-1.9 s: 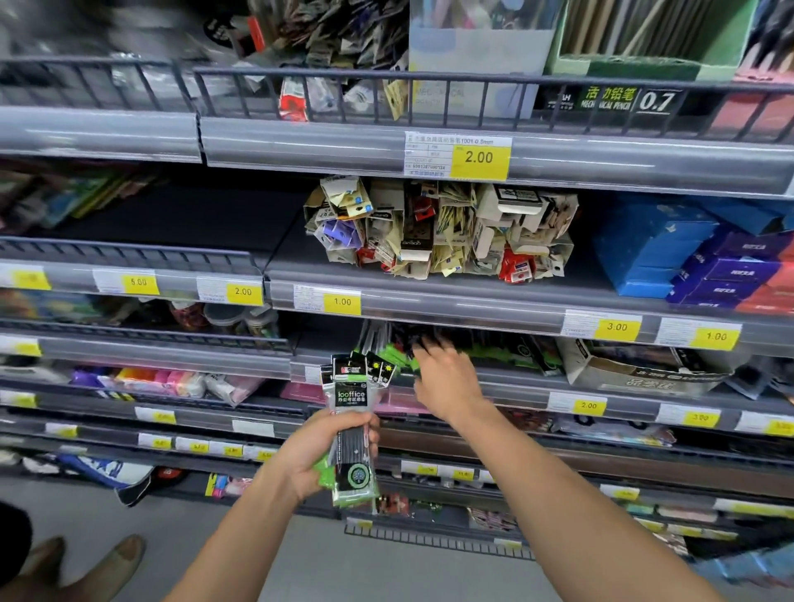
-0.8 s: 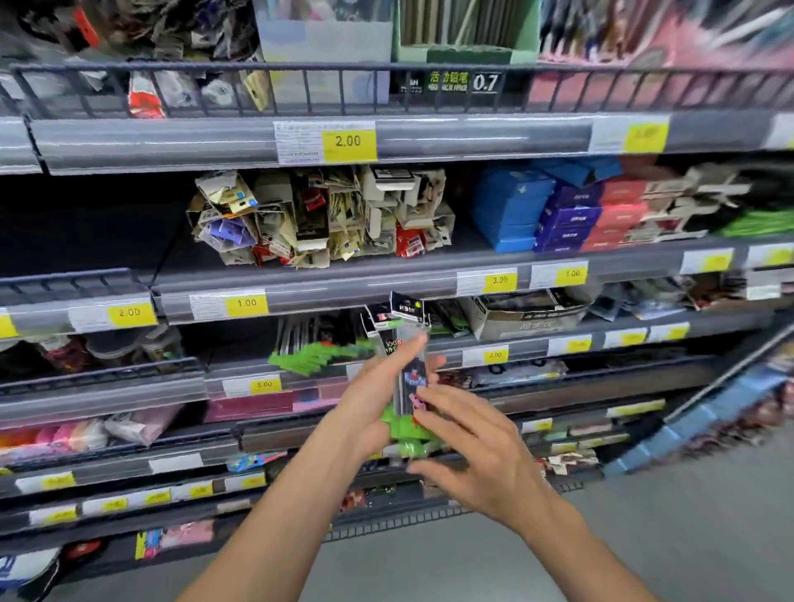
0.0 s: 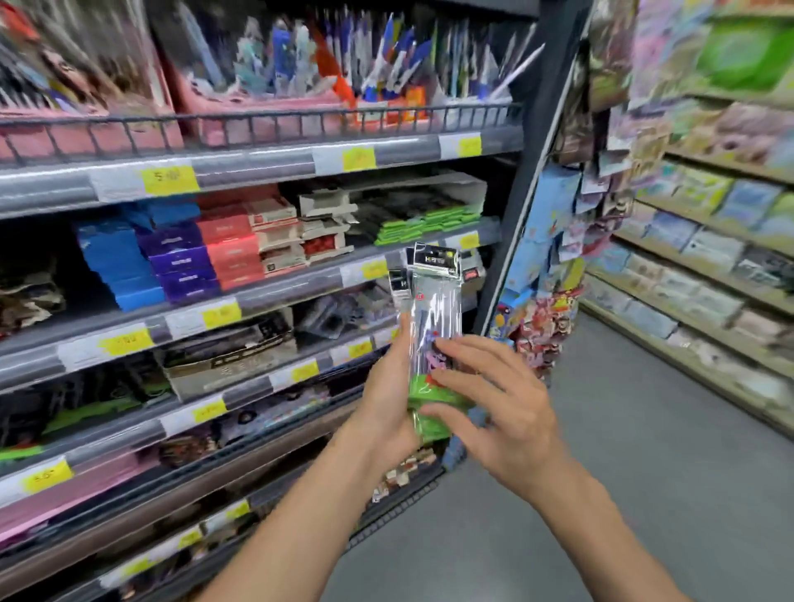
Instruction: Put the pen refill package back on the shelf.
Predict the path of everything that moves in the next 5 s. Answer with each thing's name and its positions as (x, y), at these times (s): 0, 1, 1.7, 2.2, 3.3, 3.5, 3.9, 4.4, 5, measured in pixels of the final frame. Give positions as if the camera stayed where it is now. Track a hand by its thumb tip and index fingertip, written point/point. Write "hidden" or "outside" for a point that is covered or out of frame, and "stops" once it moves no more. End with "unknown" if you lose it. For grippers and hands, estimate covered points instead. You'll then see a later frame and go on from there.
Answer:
bunch of green pen refill packs: (431, 344) (451, 241) (459, 231) (446, 230) (447, 234) (451, 232) (450, 226) (438, 227) (437, 226)
green cartoon pen refill pack: hidden (483, 216) (499, 201) (486, 184) (486, 184) (486, 184) (486, 184) hidden hidden
green cartoon pen refill pack: hidden hidden hidden hidden (460, 217) (464, 211) (462, 201) (453, 199) (459, 192)
left hand: (410, 310)/(467, 343) (466, 236)/(470, 235) (476, 215)/(469, 226) (460, 211)/(455, 228) (463, 221)/(461, 222) (465, 215)/(463, 219) (467, 214)/(461, 217) (451, 215)/(450, 219) (441, 226)/(444, 221)
right hand: (425, 396)/(436, 368) (486, 238)/(485, 218) (491, 223)/(486, 222) (492, 208)/(494, 207) (475, 225)/(466, 211) (479, 218)/(471, 208) (483, 196)/(476, 199) (463, 215)/(457, 205) (469, 208)/(462, 199)

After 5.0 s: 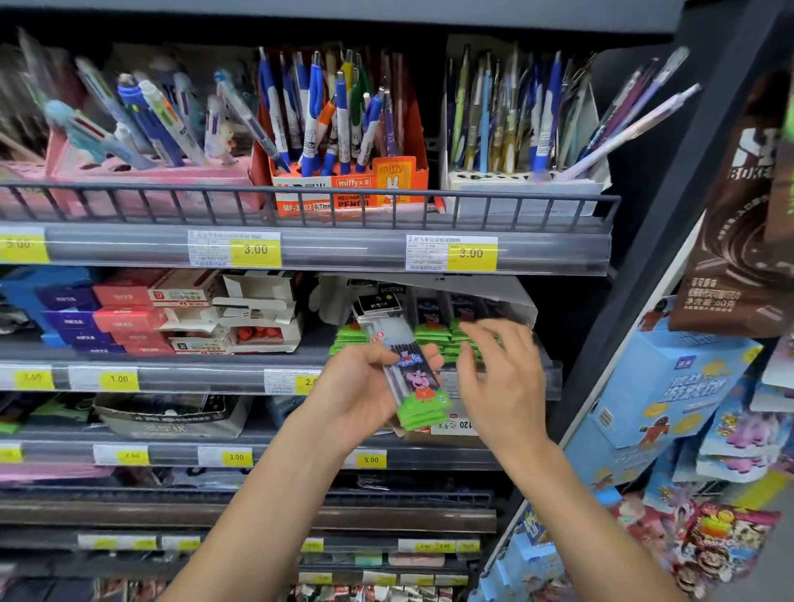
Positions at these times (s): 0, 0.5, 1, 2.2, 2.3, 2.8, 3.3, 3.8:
bunch of green pen refill packs: (401, 360) (409, 359) (383, 350) (359, 347) (357, 347) (380, 335) (385, 332) (386, 347)
green cartoon pen refill pack: hidden (431, 352) (420, 347) (430, 317) (427, 317) (424, 319) (424, 319) hidden
left hand: (400, 363)/(424, 353) (408, 369)/(419, 349) (404, 343)/(400, 340) (355, 339)/(369, 343) (350, 339)/(367, 345) (372, 320)/(369, 319) (393, 340)/(378, 322) (386, 379)/(382, 330)
right hand: (470, 345)/(466, 327) (445, 384)/(442, 406) (414, 376)/(417, 391) (430, 348)/(419, 332) (423, 347)/(409, 321) (441, 335)/(440, 317) (454, 342)/(453, 328) (436, 344)/(432, 320)

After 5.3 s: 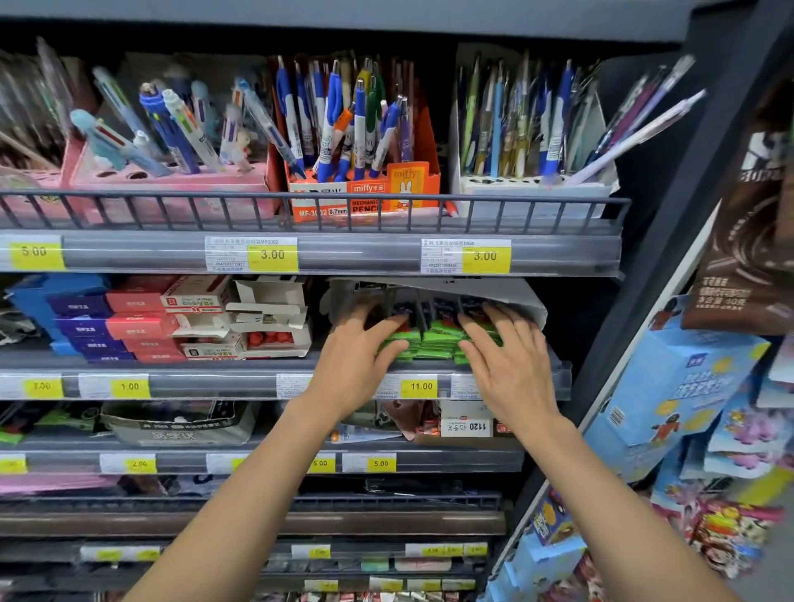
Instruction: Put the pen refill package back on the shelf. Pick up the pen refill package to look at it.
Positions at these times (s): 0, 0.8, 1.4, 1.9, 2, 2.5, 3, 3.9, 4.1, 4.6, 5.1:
left hand: (400, 340)/(400, 319) (134, 473)/(148, 460) outside outside outside outside outside outside outside outside outside
right hand: (471, 334)/(471, 317) (300, 440)/(298, 429) outside outside outside outside outside outside outside outside outside

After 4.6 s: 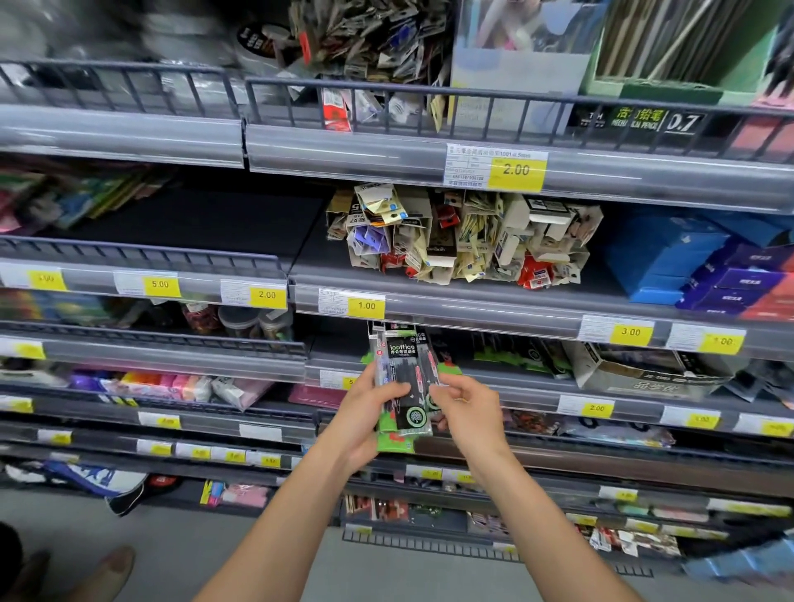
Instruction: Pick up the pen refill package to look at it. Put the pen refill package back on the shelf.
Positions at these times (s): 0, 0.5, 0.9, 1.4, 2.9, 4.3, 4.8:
bunch of green pen refill packs: (399, 385) (386, 388) (365, 384) (361, 385) (379, 367) (764, 515) outside
black ioffice pen refill pack: (406, 382) (389, 383) (370, 374) (365, 380) (384, 362) hidden hidden
left hand: (414, 390)/(409, 362) (402, 375)/(396, 366) (382, 373)/(377, 364) (382, 384)/(381, 378) (395, 352)/(398, 359) outside outside
right hand: (437, 382)/(439, 373) (411, 398)/(410, 395) (383, 387)/(390, 403) (391, 366)/(416, 350) (437, 370)/(437, 350) outside outside

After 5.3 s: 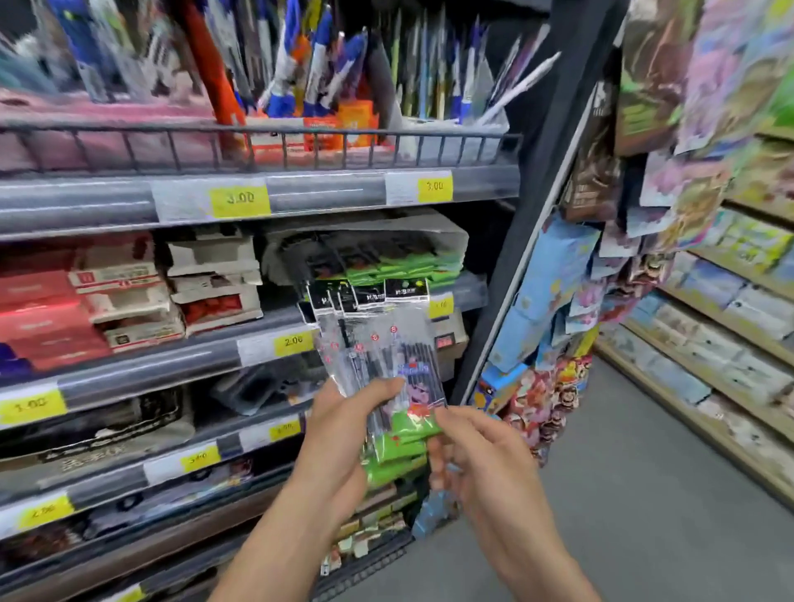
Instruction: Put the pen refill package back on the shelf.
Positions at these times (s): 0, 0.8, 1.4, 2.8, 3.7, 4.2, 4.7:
bunch of green pen refill packs: (370, 379) (417, 300) (408, 292) (396, 313) (392, 311) (381, 307) (374, 315)
green cartoon pen refill pack: (413, 357) (458, 252) (444, 249) (458, 238) stops
green cartoon pen refill pack: hidden hidden hidden (438, 284) (428, 242) stops
left hand: (407, 384)/(378, 372) (442, 279)/(436, 287) (434, 272)/(417, 279) (416, 301)/(411, 304) (399, 293)/(418, 298) (397, 295)/(397, 291) (390, 299)/(388, 297)
right hand: (428, 408)/(421, 425) (473, 259)/(469, 266) (458, 251)/(462, 250) (445, 305)/(436, 307) (431, 264)/(428, 267) (428, 290)/(420, 289) (421, 304)/(413, 297)

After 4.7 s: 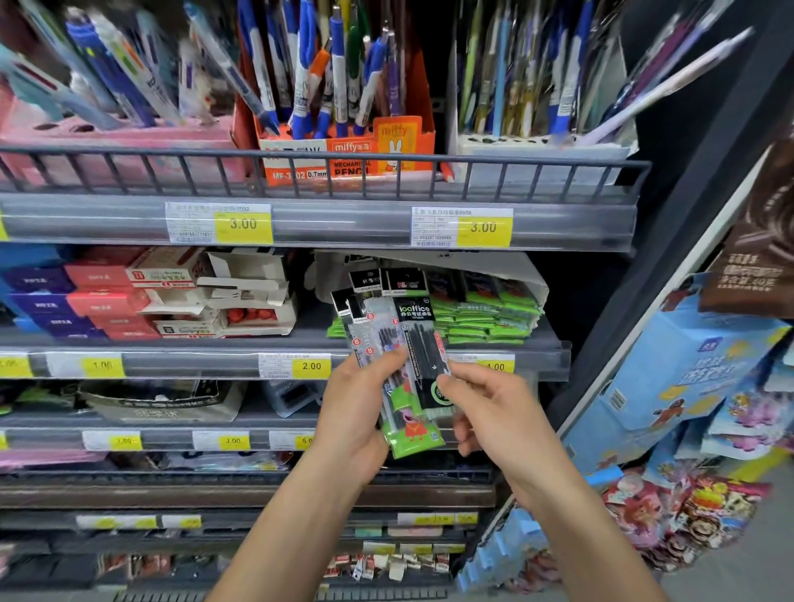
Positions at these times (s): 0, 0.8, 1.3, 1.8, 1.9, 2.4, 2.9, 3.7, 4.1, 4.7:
bunch of green pen refill packs: (387, 366) (369, 348) (363, 351) (355, 346) (355, 346) (341, 340) (339, 362) (339, 354) (353, 324) (352, 300)
black ioffice pen refill pack: (422, 344) (447, 294) (446, 286) stops
left hand: (408, 353)/(414, 348) (382, 330)/(398, 338) (361, 329)/(391, 341) (361, 331)/(381, 336) (352, 334)/(378, 333) (360, 326)/(354, 326) (338, 336)/(363, 341) (339, 359)/(353, 345) (342, 324)/(333, 314) (355, 320)/(350, 305)
right hand: (440, 371)/(433, 359) (435, 313)/(436, 320) (432, 309)/(433, 314) (388, 368)/(375, 375) (392, 369)/(379, 380) (398, 377)/(385, 384) (402, 313)/(398, 320) (402, 337)/(390, 353) (363, 361)/(351, 374) (395, 324)/(386, 345)

